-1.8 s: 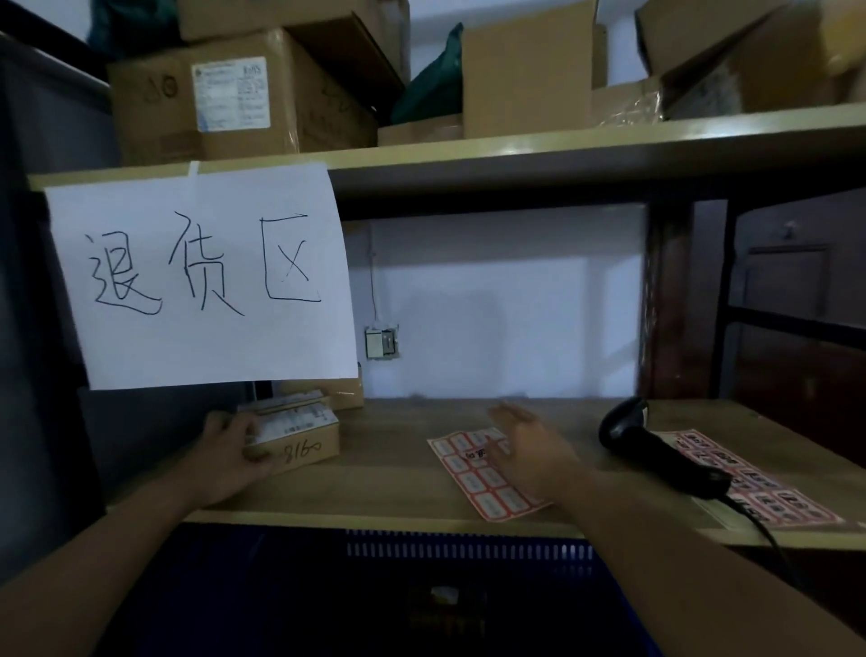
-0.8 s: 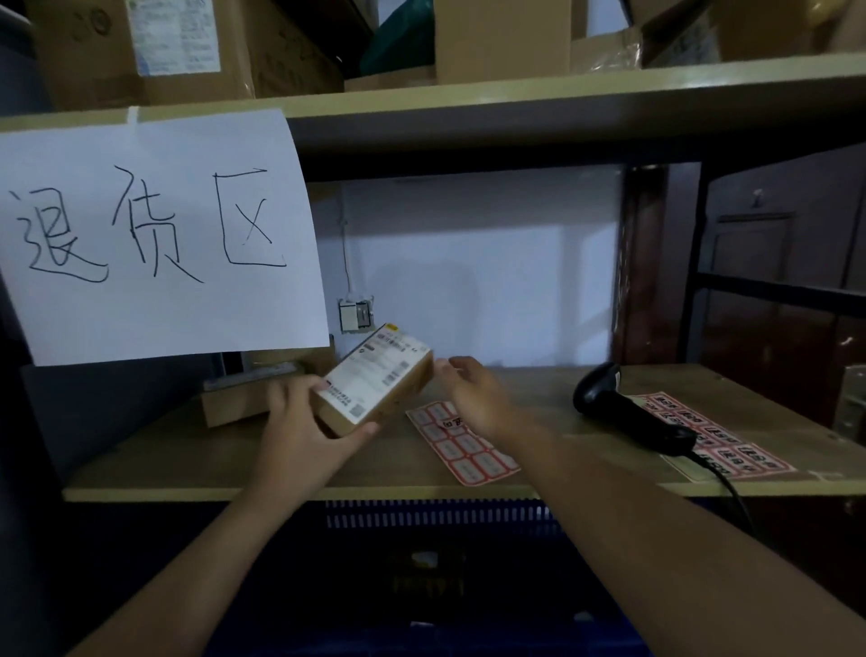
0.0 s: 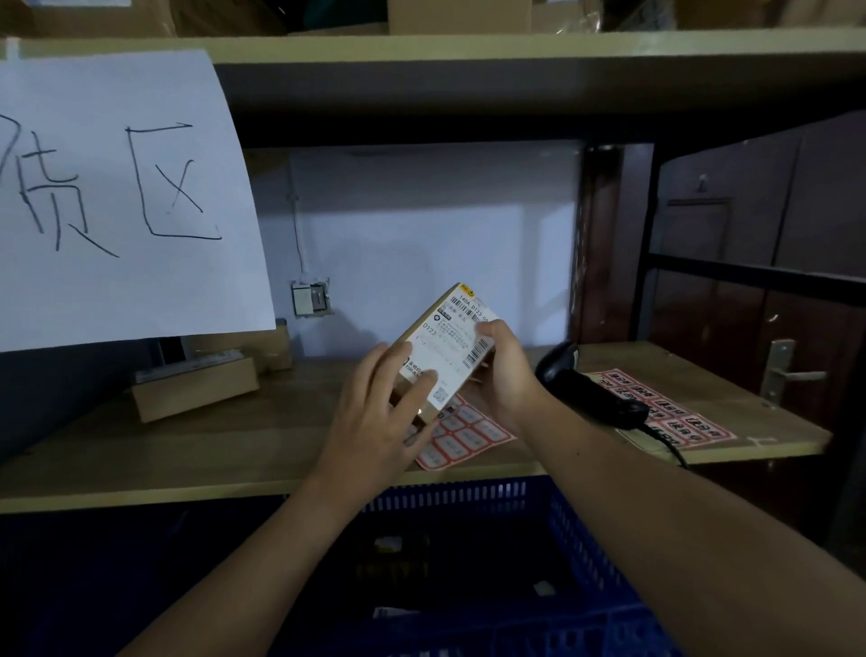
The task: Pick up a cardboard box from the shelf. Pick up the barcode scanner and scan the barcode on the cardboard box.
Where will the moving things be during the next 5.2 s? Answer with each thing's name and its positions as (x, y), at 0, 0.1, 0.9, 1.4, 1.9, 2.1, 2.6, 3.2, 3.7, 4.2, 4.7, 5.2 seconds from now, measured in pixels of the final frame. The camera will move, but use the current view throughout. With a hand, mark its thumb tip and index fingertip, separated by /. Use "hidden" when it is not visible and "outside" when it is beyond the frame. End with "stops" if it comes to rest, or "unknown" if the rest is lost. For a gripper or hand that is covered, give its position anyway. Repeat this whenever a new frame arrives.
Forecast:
small cardboard box with white shipping label: (441, 350) (442, 351) (421, 347) (423, 333) (417, 322) (413, 323) (407, 325) (409, 330) (416, 334) (426, 329) (421, 331) (401, 336)
black handheld barcode scanner: (586, 390) (586, 390) (585, 386) (548, 329) (529, 341) (530, 359) (520, 361) (521, 364) (583, 315) (611, 294) (592, 370) (588, 372)
left hand: (432, 423)/(422, 374) (436, 420)/(423, 374) (420, 413)/(416, 375) (425, 396)/(420, 361) (418, 390)/(411, 353) (414, 387)/(410, 353) (410, 390)/(405, 356) (414, 387)/(409, 359) (420, 392)/(417, 359) (432, 390)/(429, 354) (430, 388)/(423, 357) (410, 389)/(401, 356)
right hand: (473, 329)/(453, 339) (477, 329)/(455, 339) (570, 395)/(586, 372) (532, 342)/(545, 341) (492, 334)/(499, 346) (489, 342)/(501, 355) (480, 344)/(488, 356) (482, 346)/(491, 359) (548, 304)/(558, 308) (588, 303)/(617, 287) (562, 379)/(591, 356) (558, 368)/(582, 342)

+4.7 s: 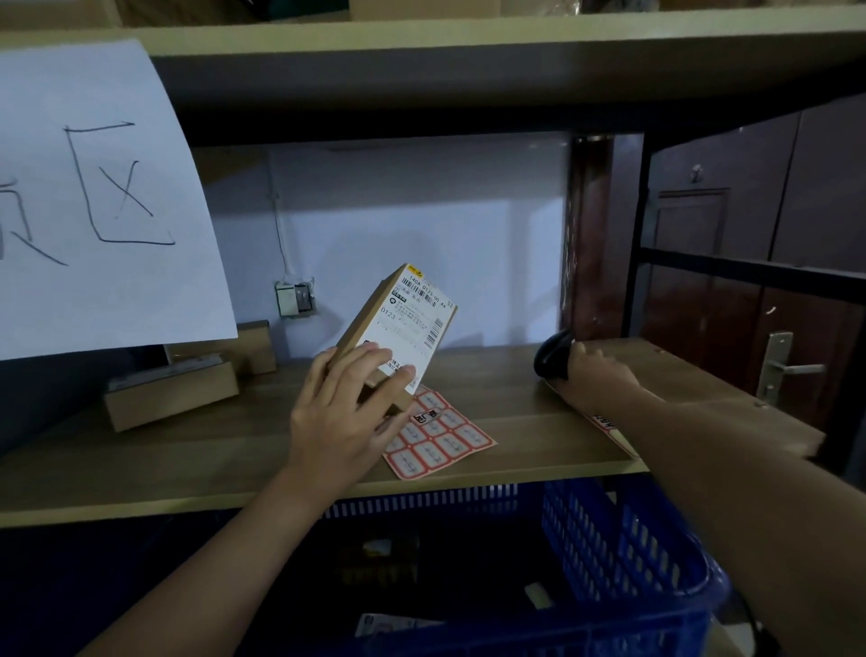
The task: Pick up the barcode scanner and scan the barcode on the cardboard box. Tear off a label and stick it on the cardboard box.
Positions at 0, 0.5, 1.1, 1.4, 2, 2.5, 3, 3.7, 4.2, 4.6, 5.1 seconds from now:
small cardboard box with white shipping label: (395, 335) (375, 340) (322, 348) (313, 352) (309, 359) (340, 333) (338, 336) (370, 342) (357, 355) (357, 347) (365, 349)
red-bordered sticker with black characters: (422, 417) (422, 417) (365, 417) (339, 417) (238, 355) hidden outside (158, 382) (126, 391) (182, 349) (253, 331)
left hand: (406, 393)/(398, 362) (386, 395)/(376, 361) (338, 400)/(328, 374) (327, 406)/(316, 379) (322, 414)/(310, 387) (355, 398)/(341, 375) (349, 401)/(340, 383) (360, 405)/(295, 332) (338, 351)/(349, 334) (335, 340)/(357, 336) (354, 346)/(362, 331)
right hand: (549, 380)/(579, 355) (544, 369)/(569, 341) (388, 395)/(411, 401) (395, 404)/(400, 403) (391, 339)/(393, 321) (350, 329)/(348, 322) (350, 340)/(352, 329) (355, 356)/(410, 314) (360, 356)/(393, 303) (361, 353)/(370, 313) (388, 344)/(400, 309)

